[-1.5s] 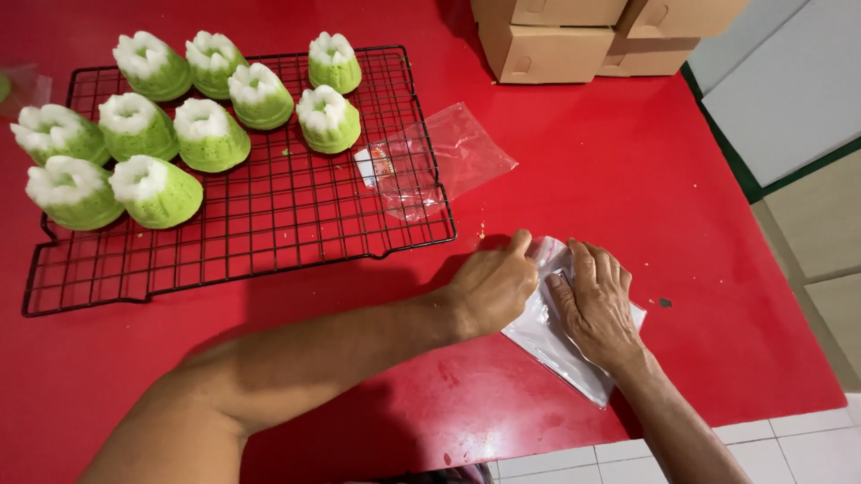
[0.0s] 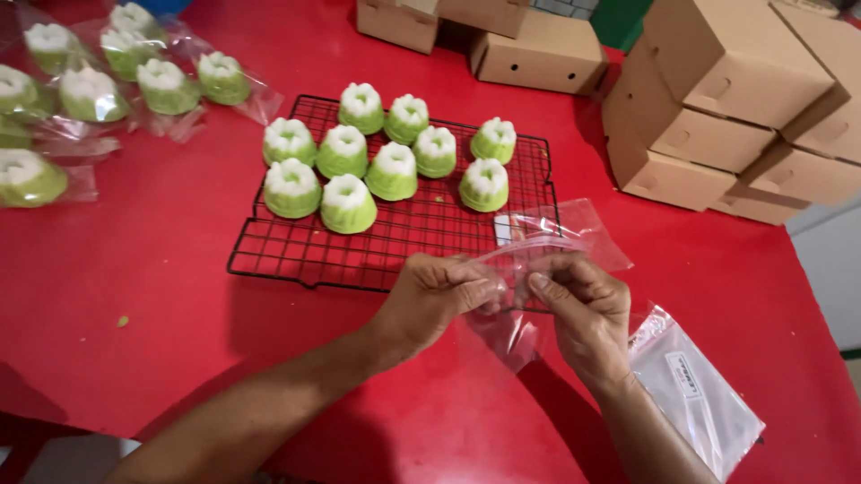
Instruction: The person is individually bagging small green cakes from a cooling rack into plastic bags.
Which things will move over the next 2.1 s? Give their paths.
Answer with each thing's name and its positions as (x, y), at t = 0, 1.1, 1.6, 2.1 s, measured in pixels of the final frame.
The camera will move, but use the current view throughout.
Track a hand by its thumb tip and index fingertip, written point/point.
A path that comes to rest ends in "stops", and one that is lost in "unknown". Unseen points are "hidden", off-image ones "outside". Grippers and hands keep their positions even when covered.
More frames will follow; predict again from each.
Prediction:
clear plastic bag: (509, 307) (435, 304) (424, 264) (383, 263)
left hand: (496, 287)/(495, 300) (432, 308)/(404, 313) (389, 267)/(385, 272) (357, 276)/(362, 280)
right hand: (531, 278)/(533, 268) (445, 316)/(445, 305) (485, 283)/(475, 273) (425, 306)/(375, 278)

